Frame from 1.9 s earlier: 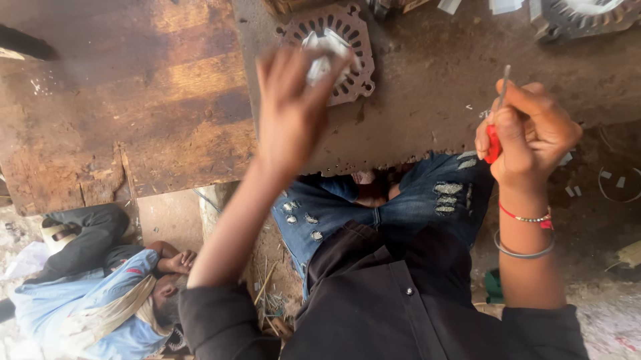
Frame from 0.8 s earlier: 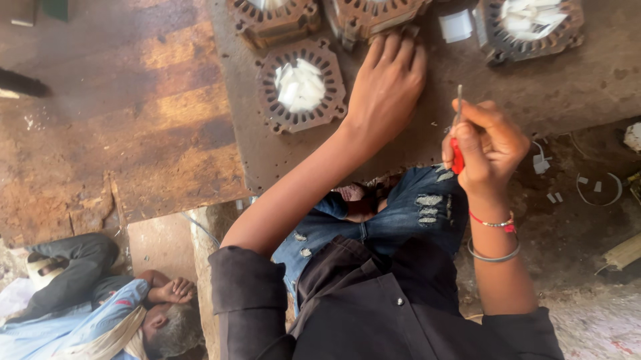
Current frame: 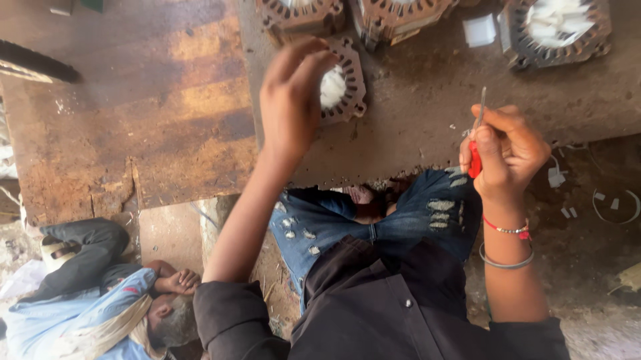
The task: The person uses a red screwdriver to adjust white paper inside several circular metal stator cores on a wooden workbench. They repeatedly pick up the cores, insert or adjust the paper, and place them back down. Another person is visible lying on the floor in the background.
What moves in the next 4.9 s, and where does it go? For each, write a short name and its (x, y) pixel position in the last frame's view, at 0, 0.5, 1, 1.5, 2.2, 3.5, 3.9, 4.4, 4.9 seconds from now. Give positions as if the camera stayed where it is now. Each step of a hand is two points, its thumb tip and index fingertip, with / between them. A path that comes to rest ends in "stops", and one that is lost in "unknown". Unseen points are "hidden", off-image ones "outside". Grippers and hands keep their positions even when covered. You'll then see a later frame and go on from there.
red screwdriver: (478, 138) (479, 137) (514, 138) (507, 144) (427, 154) (449, 192) (414, 152) (406, 165) (482, 140)
small white paper piece: (480, 31) (480, 31) (489, 24) (435, 105) (394, 139) (388, 154) (385, 146) (383, 144) hidden
left hand: (313, 68)/(331, 58) (303, 66)/(328, 47) (457, 70)/(482, 31) (425, 133)/(428, 109) (392, 178)/(399, 147) (390, 176)/(397, 157) (392, 187)/(393, 152) (396, 180)/(391, 147) (343, 138)/(354, 124)
right hand: (482, 126)/(477, 115) (482, 125)/(476, 114) (530, 128)/(522, 114) (519, 135)/(511, 123) (451, 164)/(414, 147) (461, 198)/(450, 183) (439, 164)/(416, 146) (426, 170)/(414, 157) (487, 127)/(480, 117)

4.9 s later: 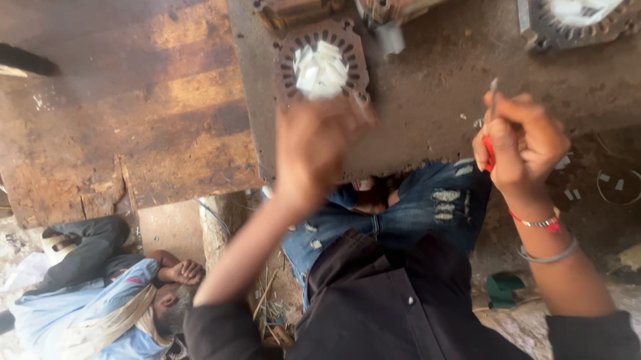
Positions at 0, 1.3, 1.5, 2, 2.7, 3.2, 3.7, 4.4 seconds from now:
red screwdriver: (490, 132) (501, 136) (502, 138) (494, 141) (431, 144) (422, 179) (457, 167) (413, 158)
small white paper piece: (391, 38) hidden hidden (406, 141) (406, 139) (398, 144) (397, 151) (388, 144)
left hand: (343, 130)/(355, 115) (372, 73)/(371, 51) (363, 76)/(380, 52) (384, 172)/(408, 151) (398, 181)/(409, 153) (406, 162)/(403, 143) (380, 167)/(397, 151) (387, 183)/(394, 155)
right hand: (496, 118)/(489, 107) (508, 123)/(496, 112) (510, 123)/(496, 113) (499, 123)/(488, 106) (473, 161)/(439, 138) (451, 180)/(427, 170) (473, 179)/(463, 160) (456, 173)/(417, 153)

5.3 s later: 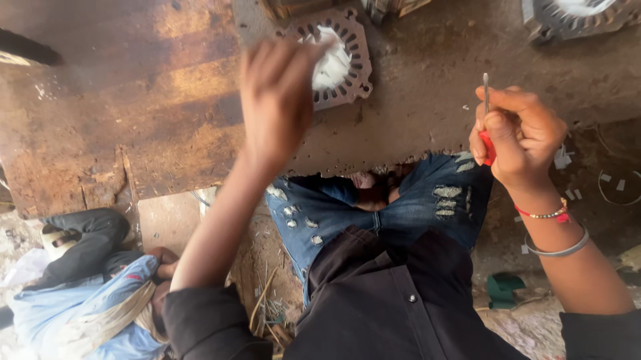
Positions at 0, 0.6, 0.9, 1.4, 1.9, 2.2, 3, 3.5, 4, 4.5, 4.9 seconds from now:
red screwdriver: (487, 128) (490, 128) (490, 127) (492, 126) (497, 103) (484, 102) (445, 118) (450, 119) (451, 113) (447, 106) (447, 106)
left hand: (294, 55)/(325, 42) (315, 31)/(336, 25) (306, 39)/(335, 12) (296, 45)/(283, 15) (309, 39)/(294, 9) (310, 43)/(291, 13) (392, 125)/(412, 104) (393, 127)/(418, 101) (391, 123)/(415, 95) (391, 117)/(415, 87) (392, 112)/(412, 85)
right hand: (490, 114)/(480, 104) (494, 114)/(485, 99) (496, 113)/(483, 101) (502, 113)/(486, 103) (502, 93)/(488, 84) (488, 88)/(473, 77) outside outside outside outside outside

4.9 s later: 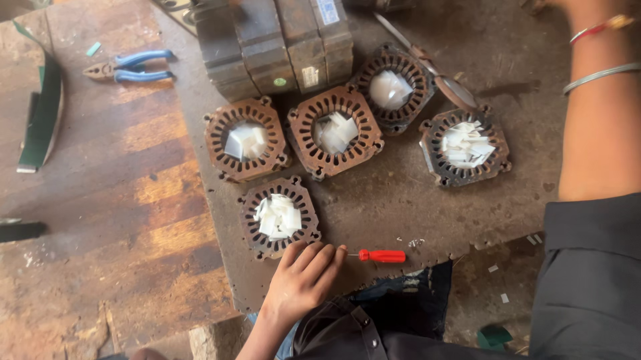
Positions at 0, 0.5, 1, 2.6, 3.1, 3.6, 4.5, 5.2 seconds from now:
red screwdriver: (371, 256) (373, 256) (371, 255) (374, 258) (373, 263) (366, 292) (186, 308) (203, 292)
brown stator core with folded papers: (278, 217) (278, 217) (278, 217) (278, 217) (278, 217) (278, 217) (274, 232) (434, 211)
left hand: (331, 262)/(340, 245) (329, 269)/(342, 246) (331, 265)/(343, 244) (332, 269)/(344, 250) (332, 275)/(345, 253) (319, 284)/(319, 284) (211, 304)/(220, 290) (223, 294)/(228, 283)
right hand: (473, 21)/(475, 13) (470, 20)/(474, 13) (461, 32)/(471, 21) (431, 174)/(504, 128) unknown

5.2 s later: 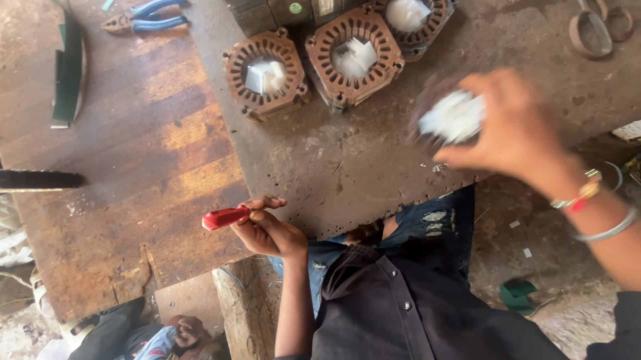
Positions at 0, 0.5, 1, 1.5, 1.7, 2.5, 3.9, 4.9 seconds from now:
red screwdriver: (234, 215) (241, 202) (260, 188) (337, 158) (352, 173) (431, 126) (439, 127) (361, 188)
brown stator core with folded papers: (456, 118) (476, 73) (506, 7) stops
rusty stator core: hidden hidden hidden hidden hidden hidden (571, 106) (399, 160)
bunch of white paper pieces: hidden hidden hidden hidden hidden hidden (572, 106) (400, 161)
left hand: (253, 215)/(256, 208) (258, 205)/(260, 199) (269, 196)/(270, 195) (307, 180)/(309, 172) (318, 186)/(322, 175) (326, 178)/(311, 153) (370, 183)/(375, 157) (333, 207)/(338, 193)

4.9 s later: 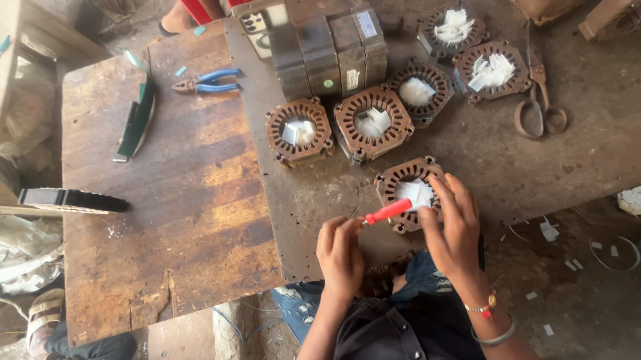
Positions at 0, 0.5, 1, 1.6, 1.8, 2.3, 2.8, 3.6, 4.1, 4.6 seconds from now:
red screwdriver: (379, 215) (486, 186) (472, 144) stops
rusty stator core: (413, 195) (409, 196) (412, 192) (409, 171) (416, 169) (341, 196) (323, 201) (322, 202) (310, 184) (314, 185)
bunch of white paper pieces: (414, 195) (408, 197) (411, 193) (420, 189) (417, 195) (396, 174) (409, 144) stops
small white paper piece: hidden hidden hidden hidden hidden hidden hidden (417, 109) (426, 110) (411, 122)
left hand: (351, 233)/(357, 220) (414, 232)/(387, 184) (427, 237)/(407, 196) (415, 187)/(403, 176) (420, 175)/(405, 168) (352, 220)/(335, 207) (329, 233)/(320, 218) (326, 235)/(318, 219) (309, 217)/(305, 197) (347, 208)/(338, 190)
right hand: (424, 208)/(437, 178) (479, 191)/(488, 180) (455, 193)/(454, 182) (449, 195)/(451, 183) (414, 217)/(412, 201) (404, 202)/(393, 187) (414, 153)/(409, 138) (423, 108)/(424, 107) (431, 104)/(429, 105) (418, 113)/(418, 115)

